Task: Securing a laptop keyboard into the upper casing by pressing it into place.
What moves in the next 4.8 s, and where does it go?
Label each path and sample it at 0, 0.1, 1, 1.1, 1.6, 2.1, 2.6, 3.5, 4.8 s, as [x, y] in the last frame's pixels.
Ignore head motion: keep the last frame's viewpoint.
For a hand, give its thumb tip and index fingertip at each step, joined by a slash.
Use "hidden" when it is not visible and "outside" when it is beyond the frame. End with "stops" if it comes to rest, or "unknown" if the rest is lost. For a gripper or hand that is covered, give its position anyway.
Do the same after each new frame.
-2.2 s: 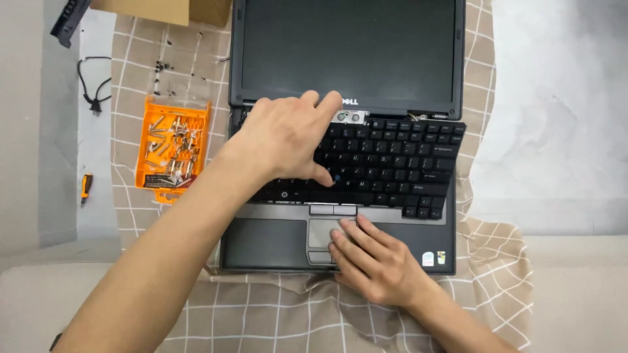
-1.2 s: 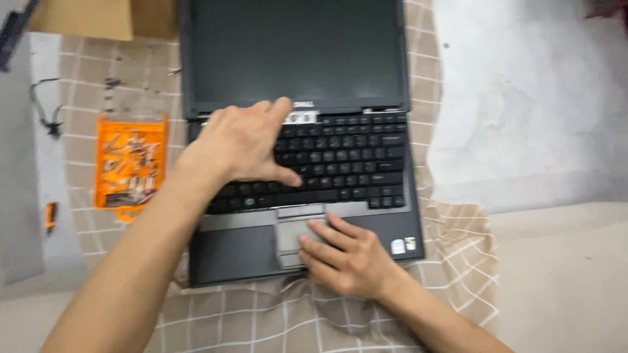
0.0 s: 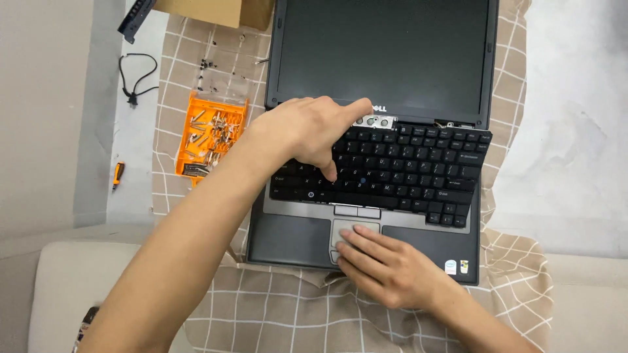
black laptop keyboard: [371, 169] [372, 167] [375, 168] [376, 168] [383, 132] [379, 162] [380, 168] [374, 164] [372, 170]
left hand: [327, 182]/[358, 117] [327, 181]/[359, 117] [335, 185]/[364, 114] [338, 187]/[362, 117] [350, 163]/[355, 91] [346, 183]/[354, 120] [383, 192]/[380, 125] [388, 185]/[389, 128] [407, 166]/[387, 129]
right hand: [351, 272]/[338, 260] [353, 274]/[338, 261] [355, 279]/[350, 272] [355, 274]/[351, 269] [353, 269]/[347, 261] [354, 263]/[347, 257] [357, 269]/[350, 261] [358, 269]/[352, 264] [356, 275]/[349, 271]

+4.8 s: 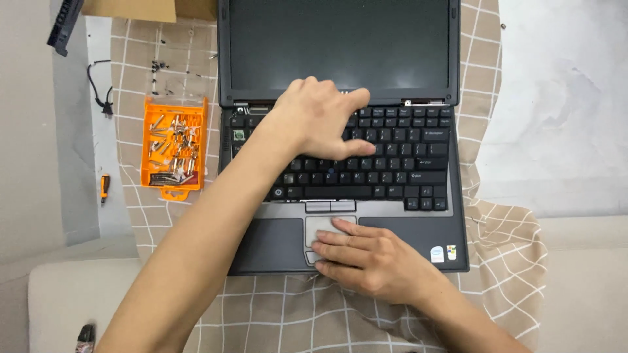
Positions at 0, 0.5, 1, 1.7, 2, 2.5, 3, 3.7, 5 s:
black laptop keyboard: [339, 157] [339, 160] [342, 161] [338, 160] [340, 163] [338, 165] [339, 162] [339, 143] [336, 166]
left hand: [374, 149]/[350, 112] [354, 138]/[356, 115] [369, 124]/[358, 111] [364, 123]/[353, 110] [363, 122]/[351, 113] [362, 124]/[350, 116] [329, 174]/[315, 120] [239, 130]/[210, 104] [311, 279]/[314, 222]
right hand: [326, 268]/[320, 265] [332, 264]/[322, 257] [334, 268]/[333, 234] [340, 265]/[362, 263] [340, 262]/[371, 271] [344, 263]/[371, 269] [361, 182]/[375, 120] [446, 95]/[473, 66] [350, 283]/[347, 216]

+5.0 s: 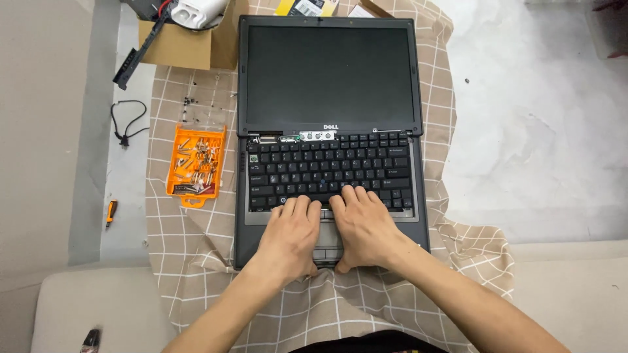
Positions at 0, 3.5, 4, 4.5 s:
right hand: [343, 271]/[340, 213] [343, 280]/[327, 214] stops

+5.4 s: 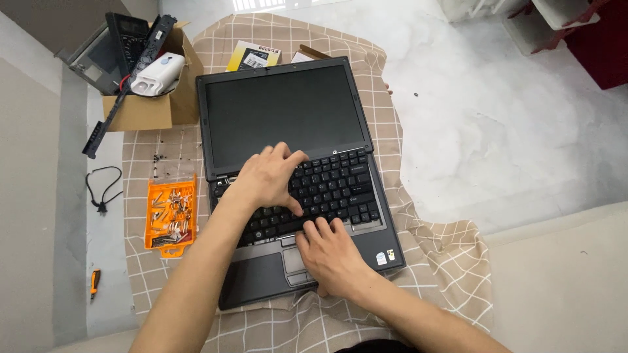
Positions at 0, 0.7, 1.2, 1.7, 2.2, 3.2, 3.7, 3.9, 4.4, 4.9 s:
left hand: [301, 216]/[303, 157] [324, 199]/[304, 167] [310, 195]/[301, 161] [296, 215]/[276, 179] [274, 234]/[256, 181] [295, 188]/[277, 173] [293, 203]/[286, 179] [294, 204]/[289, 179] [296, 215]/[291, 167] [294, 223]/[293, 164]
right hand: [326, 284]/[308, 241] [327, 288]/[308, 250] [324, 294]/[304, 230] [304, 211]/[307, 170] [313, 257]/[296, 181] [330, 290]/[314, 249] [327, 286]/[322, 252] [340, 293]/[335, 246] [362, 268]/[368, 203] [326, 291]/[316, 243]

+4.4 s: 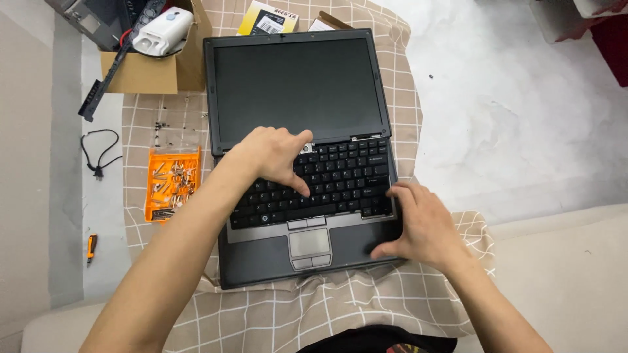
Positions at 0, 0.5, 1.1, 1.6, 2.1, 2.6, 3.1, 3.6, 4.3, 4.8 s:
black laptop keyboard: [307, 185] [308, 186] [306, 185] [306, 186] [309, 187] [308, 187] [308, 183] [308, 187] [310, 174] [317, 163]
gray Dell laptop: [303, 147] [303, 147] [303, 147] [303, 147] [303, 147] [303, 147] [303, 147] [303, 147] [303, 147] [308, 135]
left hand: [310, 200]/[307, 147] [306, 207]/[310, 145] [305, 206]/[304, 147] [314, 208]/[303, 149] [315, 211]/[329, 143] [329, 185]/[329, 144] [287, 196]/[261, 161] [276, 189]/[249, 160] [266, 168]/[233, 142] [231, 135]/[213, 102]
right hand: [374, 259]/[386, 192] [333, 278]/[327, 230] [340, 279]/[322, 219] [339, 281]/[324, 223] [333, 281]/[329, 230] [330, 283]/[330, 239] [321, 214]/[329, 160] [326, 202]/[333, 161] [349, 166]/[358, 141] [385, 125]/[380, 97]

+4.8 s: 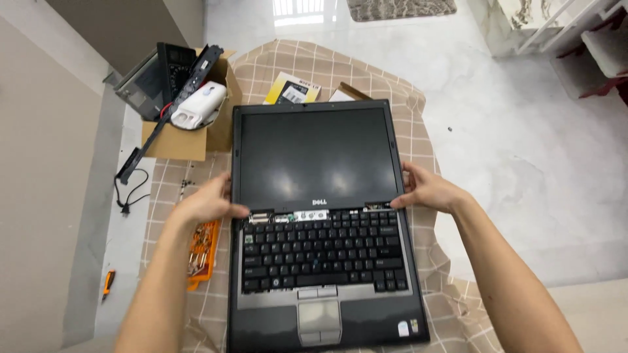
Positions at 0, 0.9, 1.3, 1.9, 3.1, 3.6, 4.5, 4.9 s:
gray Dell laptop: [320, 211] [321, 210] [321, 213] [322, 209] [328, 207] [339, 201] [339, 199] [337, 194]
left hand: [243, 215]/[230, 177] [246, 218]/[232, 192] [247, 212]/[233, 187] [239, 216]/[228, 198] [250, 221]/[254, 213] [247, 217]/[248, 206] [252, 205]/[251, 217] [227, 268]/[228, 263]
right hand: [398, 205]/[393, 174] [391, 206]/[391, 187] [392, 204]/[396, 186] [397, 209]/[396, 174] [404, 201]/[410, 182] [430, 192]/[421, 181] [426, 196]/[420, 201] [420, 192]/[416, 202]

